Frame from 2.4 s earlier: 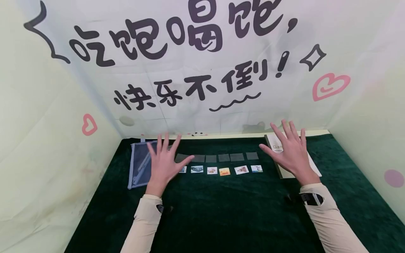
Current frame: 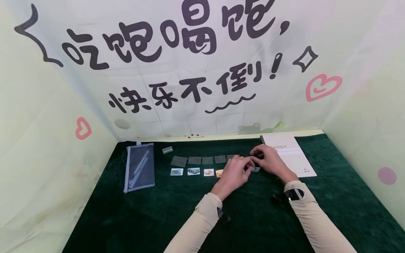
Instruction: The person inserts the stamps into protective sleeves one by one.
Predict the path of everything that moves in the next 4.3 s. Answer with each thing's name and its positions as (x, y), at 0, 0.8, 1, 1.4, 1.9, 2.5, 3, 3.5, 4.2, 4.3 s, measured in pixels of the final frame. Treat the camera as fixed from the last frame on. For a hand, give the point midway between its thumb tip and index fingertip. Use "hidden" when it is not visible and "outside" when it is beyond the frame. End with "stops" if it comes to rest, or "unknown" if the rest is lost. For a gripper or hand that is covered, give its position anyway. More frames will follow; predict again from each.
blue and white stamp: (255, 169) (242, 163) (232, 162) (220, 165) stops
clear plastic sleeve: hidden (243, 154) (236, 158) (230, 168) (230, 172) stops
left hand: (255, 167) (240, 160) (230, 159) (218, 162) (217, 165) (216, 164) (218, 166) stops
right hand: (253, 156) (248, 153) (240, 159) (233, 168) stops

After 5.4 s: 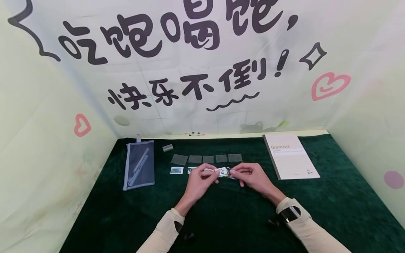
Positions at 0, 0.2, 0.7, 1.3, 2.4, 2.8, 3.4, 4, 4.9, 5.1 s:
left hand: (219, 171) (220, 171) (221, 172) (220, 172) (221, 173) (221, 174) (224, 177) (224, 176) (226, 179) (226, 178)

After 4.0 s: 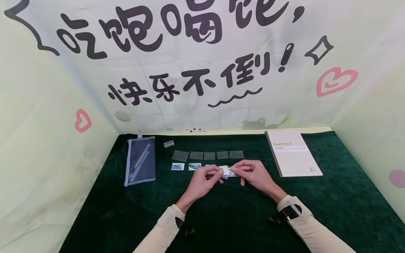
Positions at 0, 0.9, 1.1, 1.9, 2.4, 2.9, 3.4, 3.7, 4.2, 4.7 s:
blue and white stamp: (228, 172) (230, 174) (230, 174) (238, 168) (254, 164) stops
clear plastic sleeve: (230, 172) (231, 174) (231, 174) (238, 168) (255, 164) stops
left hand: (225, 173) (227, 176) (227, 175) (229, 176) (240, 169) (241, 168) (242, 169) (240, 167) (239, 166) (238, 164)
right hand: (234, 169) (232, 171) (232, 171) (239, 165) (255, 160) (254, 161) (255, 161) (249, 154) (240, 155) (242, 152)

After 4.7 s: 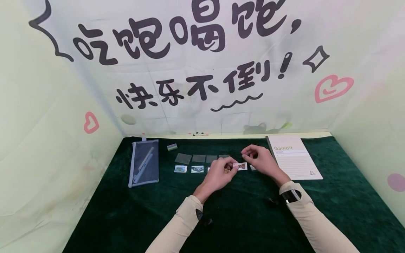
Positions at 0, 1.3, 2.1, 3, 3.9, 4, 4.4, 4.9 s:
red and white stamp: (241, 167) (219, 166) (220, 166) (224, 171) (224, 173) (224, 173) (226, 176) (228, 173)
clear plastic sleeve: (238, 155) (233, 170) (233, 172) (232, 171) (232, 173) (232, 174) (233, 176) (232, 173)
left hand: (240, 166) (218, 167) (219, 168) (223, 172) stops
right hand: (244, 155) (235, 174) (236, 176) (236, 174) (235, 174) (235, 174) (234, 174) (235, 171)

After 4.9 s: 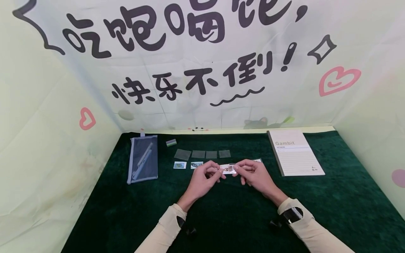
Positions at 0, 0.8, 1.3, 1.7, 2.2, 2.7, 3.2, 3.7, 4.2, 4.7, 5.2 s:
red and white stamp: (228, 169) (230, 174) (230, 171) (230, 170) (231, 170) (231, 171) (232, 173) (242, 165) stops
clear plastic sleeve: (232, 169) (231, 174) (231, 171) (231, 170) (232, 170) (232, 171) (232, 173) (242, 165) stops
right hand: (236, 167) (234, 171) (233, 171) (234, 169) (234, 169) (233, 170) (233, 170) (242, 163) (242, 163) (241, 159) (230, 151)

